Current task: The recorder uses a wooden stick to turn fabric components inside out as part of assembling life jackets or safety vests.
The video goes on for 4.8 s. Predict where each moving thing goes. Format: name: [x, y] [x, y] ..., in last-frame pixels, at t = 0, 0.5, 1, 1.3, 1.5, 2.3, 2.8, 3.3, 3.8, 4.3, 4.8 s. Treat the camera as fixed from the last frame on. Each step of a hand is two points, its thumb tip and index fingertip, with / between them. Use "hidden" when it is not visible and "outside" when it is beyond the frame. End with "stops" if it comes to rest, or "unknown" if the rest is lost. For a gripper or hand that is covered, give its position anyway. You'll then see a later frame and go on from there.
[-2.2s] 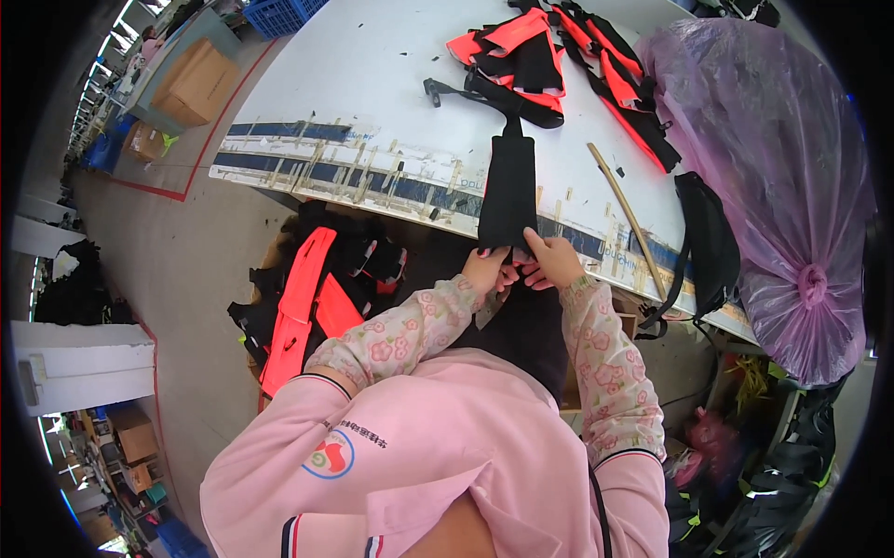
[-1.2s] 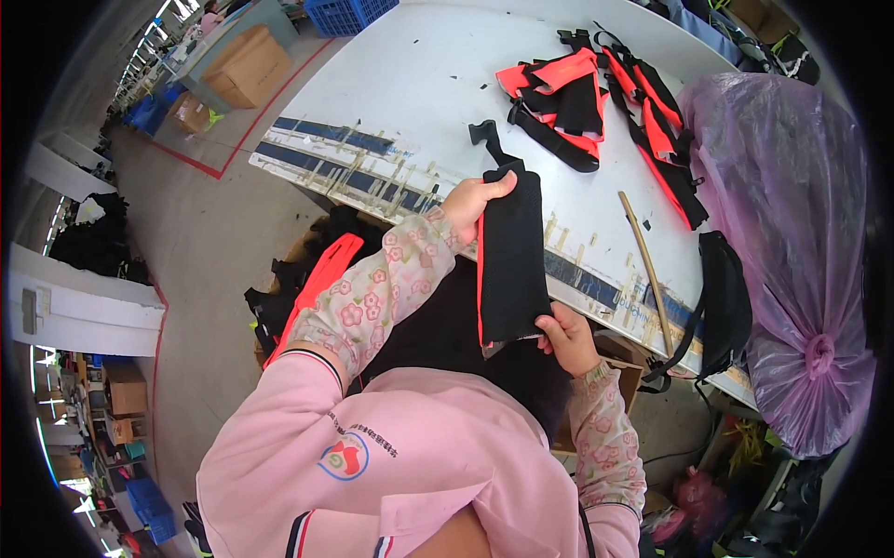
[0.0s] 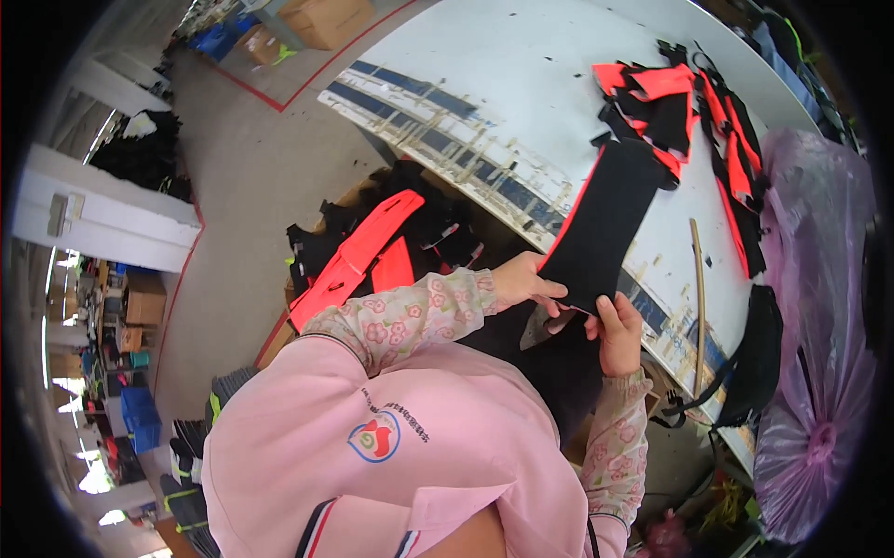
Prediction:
black and neon-red fabric sleeve with buckle strap: [605, 223] [319, 239] [322, 246] [340, 228] [342, 219] [345, 209] stops
black and neon-red zippered sleeve with buckle strap: [643, 152] [643, 152] [643, 152] [643, 152] [643, 152] [630, 207] [608, 221] [600, 220] [597, 217] [590, 225] [588, 227]
left hand: [569, 294]/[578, 282] [314, 291]/[319, 285] [317, 277]/[313, 285] [324, 254]/[306, 240] [332, 253]/[319, 251] [560, 236]/[581, 169] [602, 224]/[603, 226] [597, 250]/[597, 240] [553, 241]/[567, 216] [562, 255]/[565, 253] [555, 250]/[559, 255]
right hand: [604, 298]/[596, 300] [649, 299]/[642, 299] [657, 300]/[651, 297] [655, 302]/[648, 300] [649, 291]/[644, 292] [669, 199]/[673, 201] [682, 210]/[686, 204] [609, 279]/[614, 246] [599, 278]/[602, 245] [591, 283]/[594, 249] [587, 282]/[595, 257]

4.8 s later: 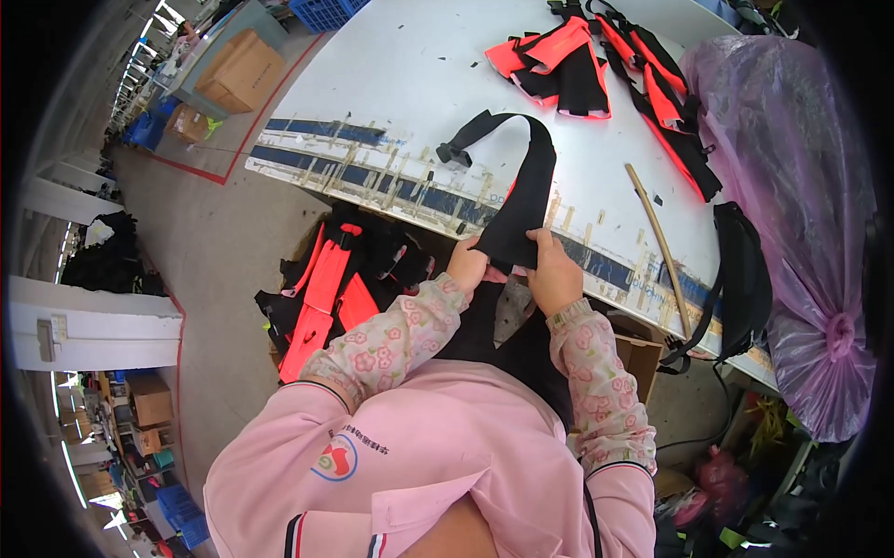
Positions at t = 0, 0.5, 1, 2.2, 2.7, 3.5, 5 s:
black and neon-red zippered sleeve with buckle strap: [521, 209] [520, 209] [520, 208] [527, 213] [524, 217] [539, 224] [548, 241]
wooden stick: [662, 246] [662, 246] [662, 246] [662, 246] [662, 246] [604, 264] [560, 317]
left hand: [495, 242]/[502, 246] [490, 256]/[505, 258] [505, 260]/[506, 255] [511, 262]/[520, 271] [517, 259]/[529, 264] [531, 264]/[539, 272] [550, 301]/[555, 303]
right hand: [535, 263]/[535, 237] [530, 266]/[528, 237] [528, 267]/[531, 237] [502, 225]/[526, 181] [527, 219]/[536, 180] [647, 365]/[639, 363] [557, 343]/[553, 358]

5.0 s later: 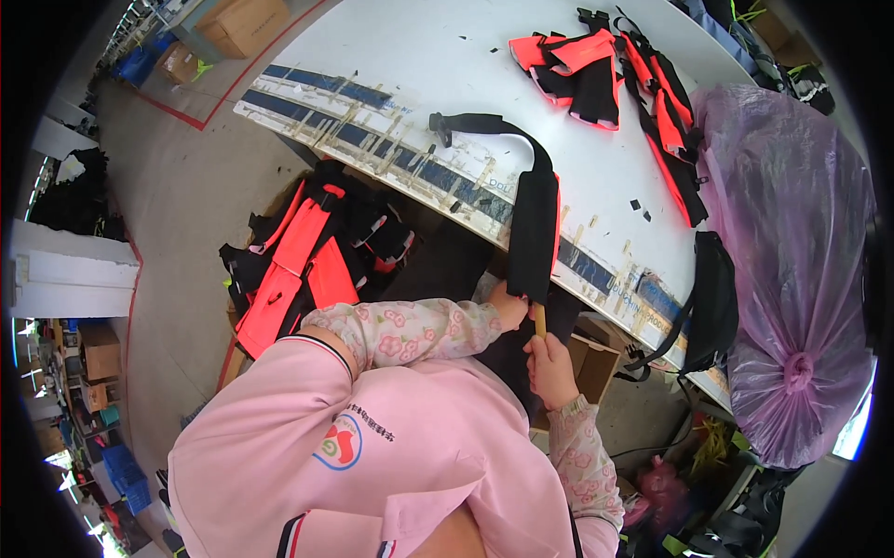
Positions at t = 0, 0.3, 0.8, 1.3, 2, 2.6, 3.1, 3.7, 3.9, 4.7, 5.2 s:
black and neon-red zippered sleeve with buckle strap: [534, 234] [529, 221] [547, 228] [491, 129] [522, 165] [506, 171] [519, 171] [535, 168] [530, 167] [531, 179] [553, 197]
wooden stick: [539, 310] [536, 292] [540, 276] [542, 266] [641, 252] stops
gray foam pad: hidden hidden hidden hidden hidden hidden [743, 224] [540, 280] [537, 281] [526, 260] [546, 268]
large purple plastic bag: [785, 265] [785, 265] [785, 265] [785, 265] [817, 263] [811, 248] [799, 268] stops
left hand: [527, 293]/[532, 296] [523, 279]/[529, 284] [532, 284]/[544, 280] [495, 184]/[502, 195] [505, 211]/[506, 230] [491, 213]/[496, 232] [510, 215]/[512, 232] [522, 208]/[530, 212] [528, 216]/[535, 218] [536, 238]/[548, 238] [535, 245]/[546, 247]
right hand: [534, 335]/[528, 349] [534, 342]/[526, 354] [532, 311]/[521, 321] [570, 344]/[567, 350] [746, 282]/[743, 280] [764, 245]/[761, 251] [749, 234]/[746, 230] [588, 341]/[572, 315] [584, 336]/[574, 314] [523, 326]/[533, 281] [567, 285]/[568, 252]

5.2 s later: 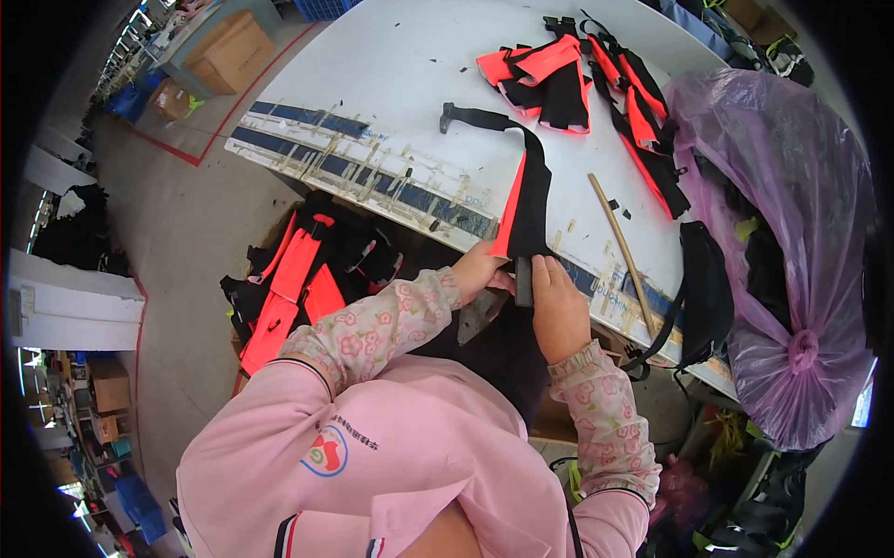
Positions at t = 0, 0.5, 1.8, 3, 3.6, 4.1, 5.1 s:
black and neon-red zippered sleeve with buckle strap: [525, 206] [531, 218] [516, 225] [509, 214] [504, 210] [487, 210] [509, 217]
left hand: [513, 255]/[525, 256] [519, 271]/[529, 267] [500, 286]/[510, 287] [497, 274]/[502, 283] [509, 272]/[505, 281] [508, 276]/[503, 287] [507, 273]/[505, 291]
right hand: [545, 290]/[542, 258] [524, 280]/[525, 276] [494, 305]/[494, 290] [507, 287]/[502, 255] [517, 274]/[509, 259] [478, 231]/[492, 184] [515, 306]/[505, 274]

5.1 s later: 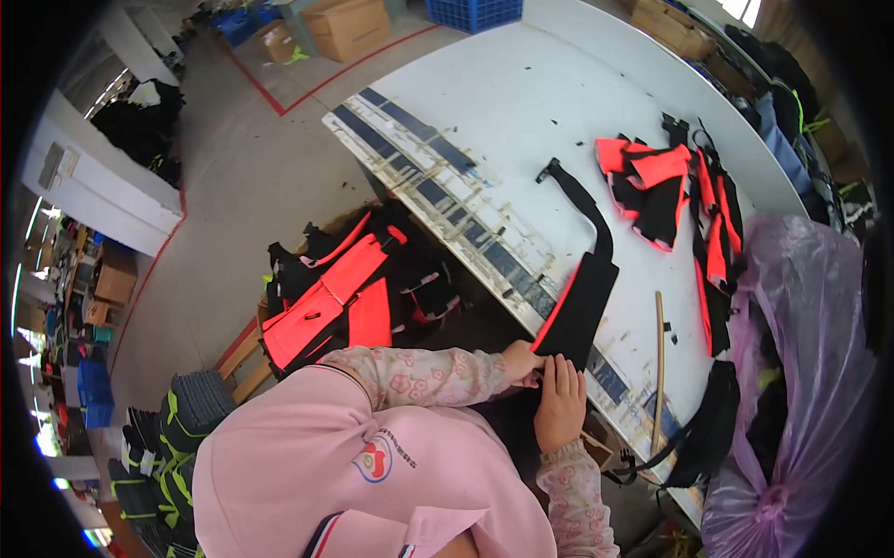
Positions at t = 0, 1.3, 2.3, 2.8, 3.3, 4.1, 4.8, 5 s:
black and neon-red zippered sleeve with buckle strap: [577, 310] [529, 331] [343, 277] [325, 299] [308, 320] stops
black and neon-red fabric sleeve with buckle strap: [718, 251] [718, 251] [718, 251] [710, 246] [692, 218] [575, 277] [603, 302] [613, 296]
left hand: [552, 356]/[545, 371] [534, 284]/[543, 272] [328, 292]/[316, 266] [506, 210]/[510, 199] [681, 263]/[671, 222] [557, 312]/[561, 271] [569, 317]/[586, 295] [575, 305]/[590, 281]
right hand: [551, 391]/[554, 361] [560, 402]/[565, 387] [666, 360]/[666, 356] [705, 277]/[710, 273] [713, 253]/[713, 236] [590, 344]/[613, 314] [602, 352]/[608, 326] [607, 344]/[619, 320]

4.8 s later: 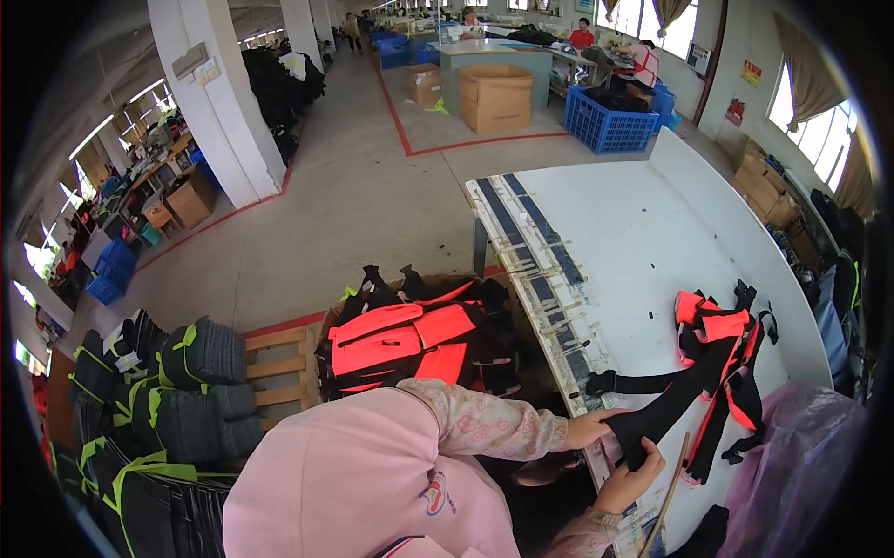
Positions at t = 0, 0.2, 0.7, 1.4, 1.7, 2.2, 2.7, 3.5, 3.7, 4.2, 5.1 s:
black and neon-red fabric sleeve with buckle strap: [650, 421] [661, 417] [626, 435] [623, 433] [618, 431] [627, 421] [617, 426] [620, 422] [614, 428] stops
wooden stick: [668, 495] [668, 495] [668, 495] [668, 495] [668, 495] [668, 495] [668, 495] [668, 495] [668, 491] [670, 494] [558, 515]
left hand: [617, 428]/[635, 415] [626, 419]/[643, 404] [590, 442]/[597, 441] [579, 455]/[585, 444] [569, 457]/[574, 456] [597, 442]/[597, 451] [576, 452]/[581, 458] [573, 457]/[579, 461] [571, 458]/[578, 462] [579, 457]/[586, 462] [581, 462]/[582, 473]
right hand: [634, 463]/[648, 441] [642, 455]/[660, 436] [606, 474]/[617, 458] [597, 475]/[615, 461] [591, 471]/[609, 457] [616, 460]/[628, 445] [598, 466]/[609, 453] [608, 432]/[633, 418] [656, 496]/[676, 484] [645, 546]/[656, 537] outside

